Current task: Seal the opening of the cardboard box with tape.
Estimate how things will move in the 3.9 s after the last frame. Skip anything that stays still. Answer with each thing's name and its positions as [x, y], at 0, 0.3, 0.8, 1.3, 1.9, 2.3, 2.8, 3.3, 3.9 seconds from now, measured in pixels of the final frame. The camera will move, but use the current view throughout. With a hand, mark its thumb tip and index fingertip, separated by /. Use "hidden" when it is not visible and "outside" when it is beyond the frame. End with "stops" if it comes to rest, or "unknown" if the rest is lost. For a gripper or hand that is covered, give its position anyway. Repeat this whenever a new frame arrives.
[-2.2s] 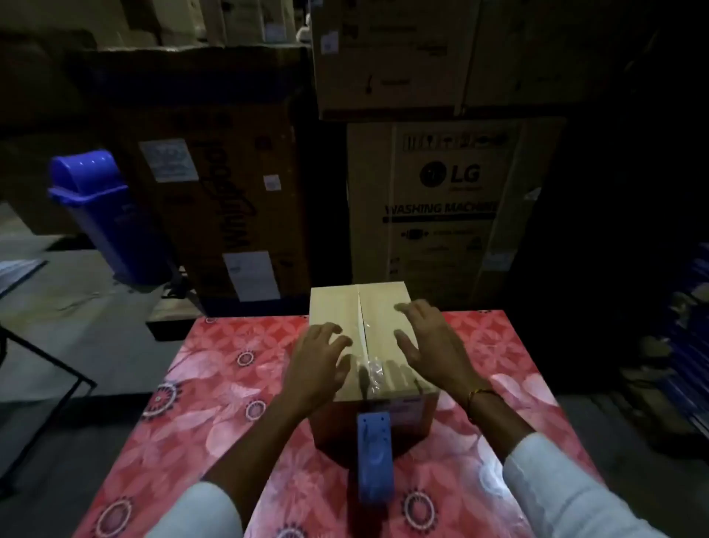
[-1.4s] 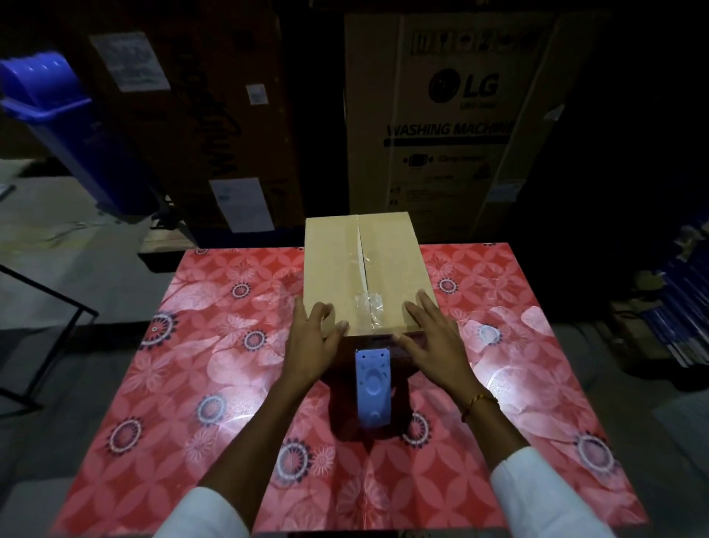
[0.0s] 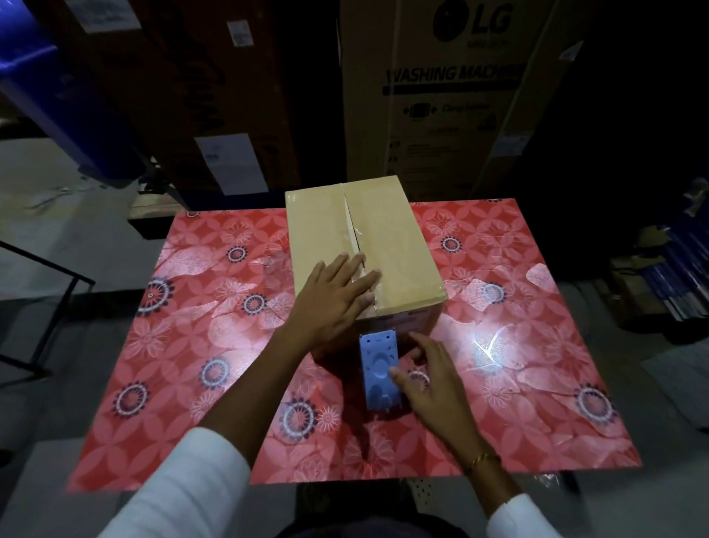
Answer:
blue tape cutter with tape roll: [381, 374] [372, 368] [343, 368] [333, 375] [336, 379] [335, 376] [335, 375] [346, 373] [344, 365]
right hand: [392, 368]/[407, 335] [356, 379]/[400, 330] [354, 384]/[392, 327] [359, 390]/[388, 330] [361, 387]/[388, 330] [361, 382]/[389, 327] [367, 394]/[395, 334] [365, 389]/[391, 332] [363, 375]/[386, 323]

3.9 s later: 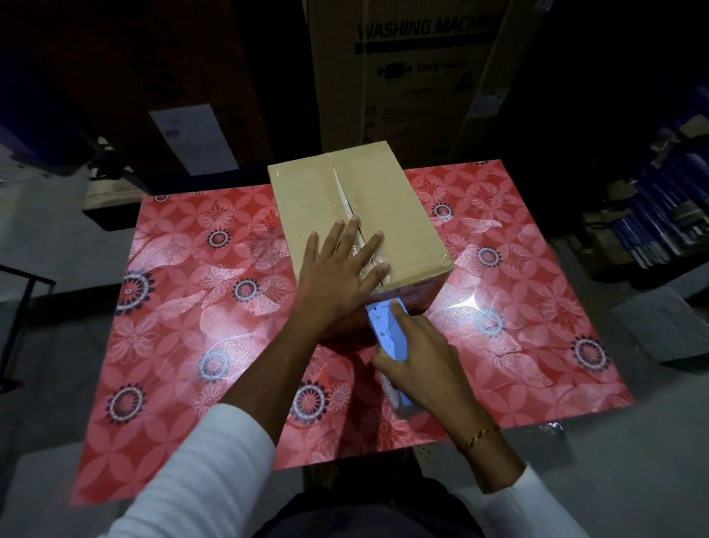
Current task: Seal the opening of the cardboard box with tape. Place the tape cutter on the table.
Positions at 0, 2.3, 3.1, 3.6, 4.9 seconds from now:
small brown cardboard box: [357, 231] [351, 239] [267, 257] [241, 259] [247, 260]
blue tape cutter with tape roll: [394, 351] [453, 277] [348, 293] [347, 301] [454, 326]
left hand: [382, 265]/[377, 229] [352, 315]/[308, 241] [236, 297]/[201, 273] [292, 269]/[286, 276] [440, 294]/[453, 299]
right hand: [378, 352]/[394, 297] [463, 237]/[454, 235] [356, 256]/[352, 253] [354, 266]/[347, 263] [468, 301]/[457, 288]

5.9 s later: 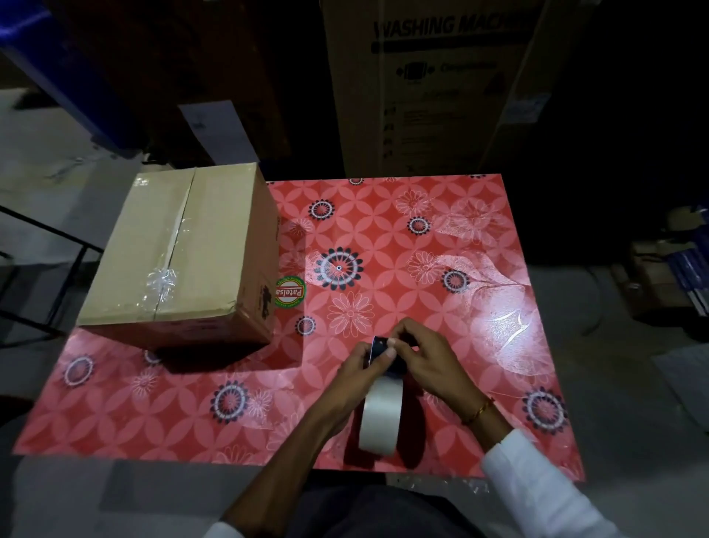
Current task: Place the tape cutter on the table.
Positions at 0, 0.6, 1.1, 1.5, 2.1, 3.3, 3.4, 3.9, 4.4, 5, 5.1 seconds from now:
blue tape cutter with tape roll: [382, 397] [376, 409] [373, 409] [372, 409] [371, 416] stops
left hand: [398, 347]/[393, 349] [393, 369]/[393, 361] [370, 348]/[373, 342] [370, 347]/[372, 354] [363, 356]/[362, 363] [364, 360]/[364, 361] [365, 360]/[364, 362] [363, 360]/[368, 363] [368, 353]/[367, 363] [370, 359]/[369, 362] [370, 359]/[368, 363]
right hand: [391, 340]/[393, 346] [391, 339]/[395, 345] [380, 332]/[383, 338] [377, 335]/[384, 341] [385, 354]/[387, 365] [392, 355]/[390, 357] [391, 356]/[388, 357] [394, 358]/[387, 356] stops

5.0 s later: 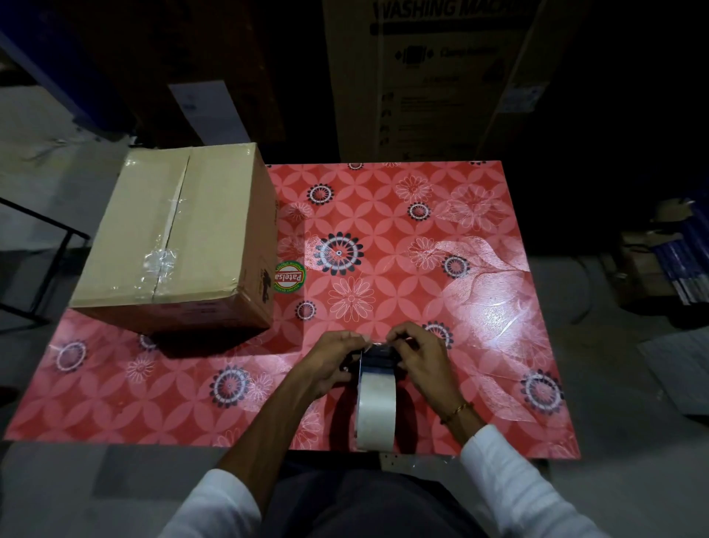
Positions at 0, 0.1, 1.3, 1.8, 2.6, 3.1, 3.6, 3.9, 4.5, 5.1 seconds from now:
left hand: [372, 343]/[371, 346] [372, 343]/[370, 347] [371, 338]/[374, 344] [382, 336]/[378, 343] [377, 348]/[377, 346] [376, 342]/[377, 346] [380, 335]/[373, 341] [375, 330]/[367, 336] [379, 335]/[377, 342] [364, 330]/[370, 335]
right hand: [399, 343]/[387, 342] [399, 343]/[387, 342] [373, 339]/[376, 346] [386, 335]/[380, 343] [388, 333]/[382, 346] [382, 347]/[387, 350] [380, 336]/[386, 344] [381, 332]/[386, 342] [381, 328]/[380, 339] [375, 334]/[378, 343]

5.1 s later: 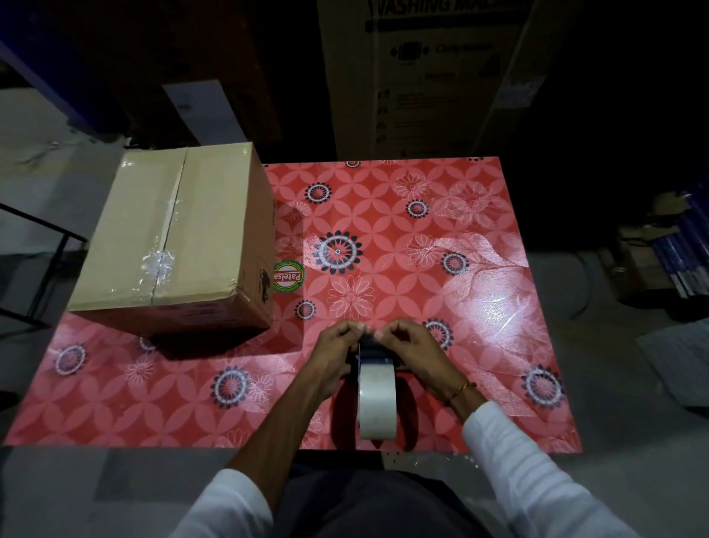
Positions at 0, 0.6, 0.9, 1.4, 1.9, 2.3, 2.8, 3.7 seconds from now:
blue tape cutter with tape roll: [377, 388] [378, 388] [380, 388] [385, 377] [400, 354] [394, 353] [400, 348] [435, 308]
left hand: [364, 329]/[371, 333] [376, 346]/[373, 340] [379, 345]/[375, 339] [367, 330]/[362, 317] [372, 308]/[368, 296] [373, 291]/[370, 289] [364, 296]/[377, 300] [415, 287]/[420, 267]
right hand: [375, 332]/[378, 341] [382, 333]/[381, 341] [384, 334]/[381, 341] [407, 325]/[384, 334] [409, 314]/[385, 321] [396, 319]/[385, 310] [388, 325]/[391, 306] [439, 278]/[442, 305]

